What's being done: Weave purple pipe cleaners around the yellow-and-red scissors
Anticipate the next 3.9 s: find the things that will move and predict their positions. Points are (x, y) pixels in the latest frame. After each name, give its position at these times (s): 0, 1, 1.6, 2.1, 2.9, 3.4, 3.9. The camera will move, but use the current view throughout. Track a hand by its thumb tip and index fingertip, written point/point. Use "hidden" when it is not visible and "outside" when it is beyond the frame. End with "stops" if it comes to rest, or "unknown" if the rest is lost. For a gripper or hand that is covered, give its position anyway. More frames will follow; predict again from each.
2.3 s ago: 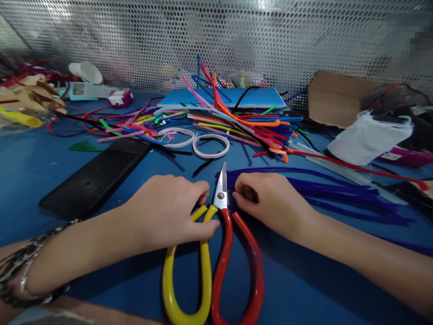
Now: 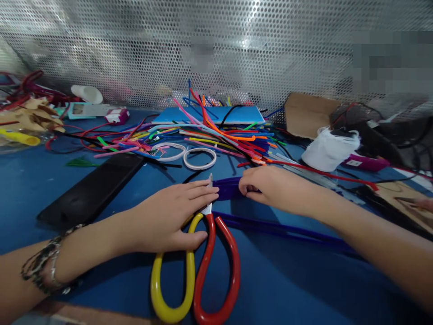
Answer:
row of purple pipe cleaners: (277, 217) (300, 199) (296, 200) (296, 203) (303, 204) (297, 203) (298, 206)
left hand: (204, 234)/(216, 200) (203, 234)/(215, 197) (204, 233)/(213, 192) stops
right hand: (249, 191)/(247, 199) (242, 209)/(245, 218) (235, 208)/(225, 210) (236, 203)/(231, 207) (227, 217)/(226, 222) (234, 210)/(231, 215) (228, 202)/(224, 205)

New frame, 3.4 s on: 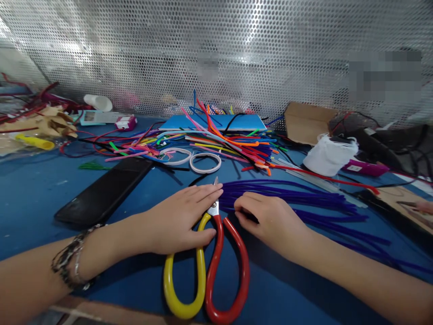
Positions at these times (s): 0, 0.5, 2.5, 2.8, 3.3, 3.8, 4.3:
row of purple pipe cleaners: (301, 204) (302, 207) (300, 211) (302, 200) (315, 200) (294, 211) (295, 210)
right hand: (240, 211)/(236, 216) (234, 203)/(229, 207) (300, 180)/(285, 187) (267, 218)/(254, 187) (274, 215)/(258, 199) (258, 184)/(254, 183) (266, 194)/(265, 198)

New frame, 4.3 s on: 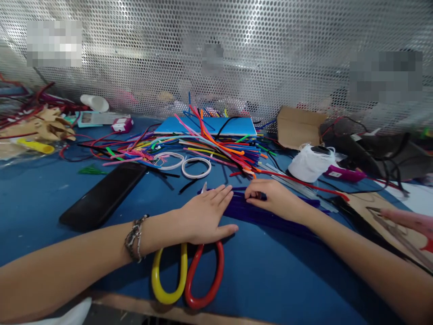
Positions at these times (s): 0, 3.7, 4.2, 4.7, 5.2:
row of purple pipe cleaners: (271, 215) (264, 207) stops
right hand: (247, 199)/(247, 203) (252, 220)/(253, 227) (253, 221)/(253, 227) (254, 219)/(253, 226) (249, 168)/(242, 167)

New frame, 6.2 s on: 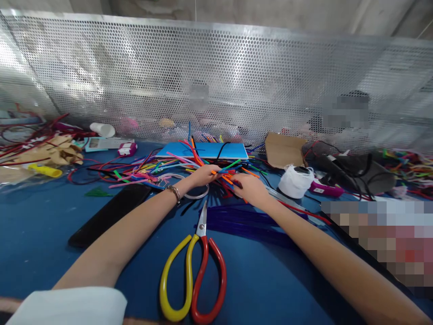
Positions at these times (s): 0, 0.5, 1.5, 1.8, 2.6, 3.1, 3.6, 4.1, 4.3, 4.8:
small bunch of purple pipe cleaners: hidden hidden (225, 172) (230, 166) (279, 137) (199, 64) (225, 186) (229, 186) (231, 186) (206, 84)
single purple pipe cleaner: hidden hidden hidden hidden hidden hidden hidden (229, 169) (239, 155) (239, 95)
left hand: (224, 177)/(224, 175) (223, 175)/(223, 173) (220, 181)/(227, 175) (215, 177)/(226, 171) (261, 147)/(272, 126) (208, 78)/(215, 89) (216, 191)/(221, 186) (222, 191)/(229, 184) (225, 187)/(231, 181) (227, 106)/(226, 96)
right hand: (232, 185)/(229, 185) (227, 185)/(221, 183) (232, 174)/(227, 173) (245, 155)/(241, 153) (309, 125)/(299, 122) (259, 181)/(260, 185) (238, 187)/(240, 186) (247, 169)/(246, 175) (264, 144)/(261, 150) (338, 104)/(330, 114)

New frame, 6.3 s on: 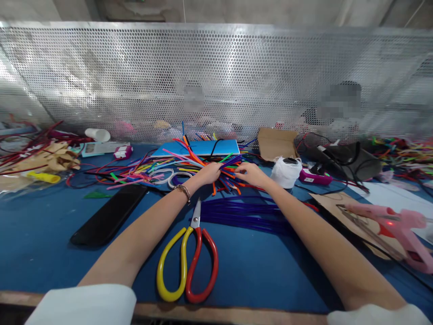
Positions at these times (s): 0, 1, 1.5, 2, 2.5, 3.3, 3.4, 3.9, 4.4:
small bunch of purple pipe cleaners: hidden hidden (215, 156) (226, 152) (231, 154) (224, 165) (225, 167) (218, 159) hidden
single purple pipe cleaner: (231, 170) (238, 154) (286, 137) (233, 159) hidden hidden hidden hidden hidden
right hand: (231, 175)/(232, 172) (249, 149)/(248, 155) (347, 101)/(349, 101) (257, 125)/(259, 129) (242, 134)/(240, 135) (255, 140)/(249, 143) (252, 148)/(247, 152) (233, 168)/(234, 168) (234, 168)/(229, 170)

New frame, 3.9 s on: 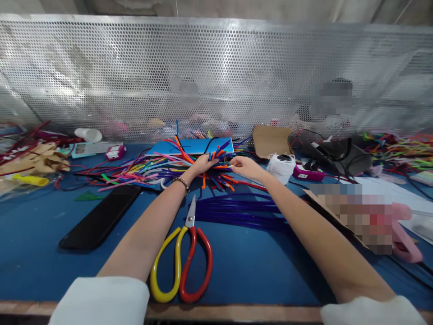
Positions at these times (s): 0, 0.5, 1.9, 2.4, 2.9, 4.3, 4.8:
small bunch of purple pipe cleaners: (213, 157) hidden (218, 162) (187, 98) (203, 82) (220, 165) (217, 161)
pair of purple pipe cleaners: hidden (223, 164) hidden (251, 90) (243, 115) hidden hidden

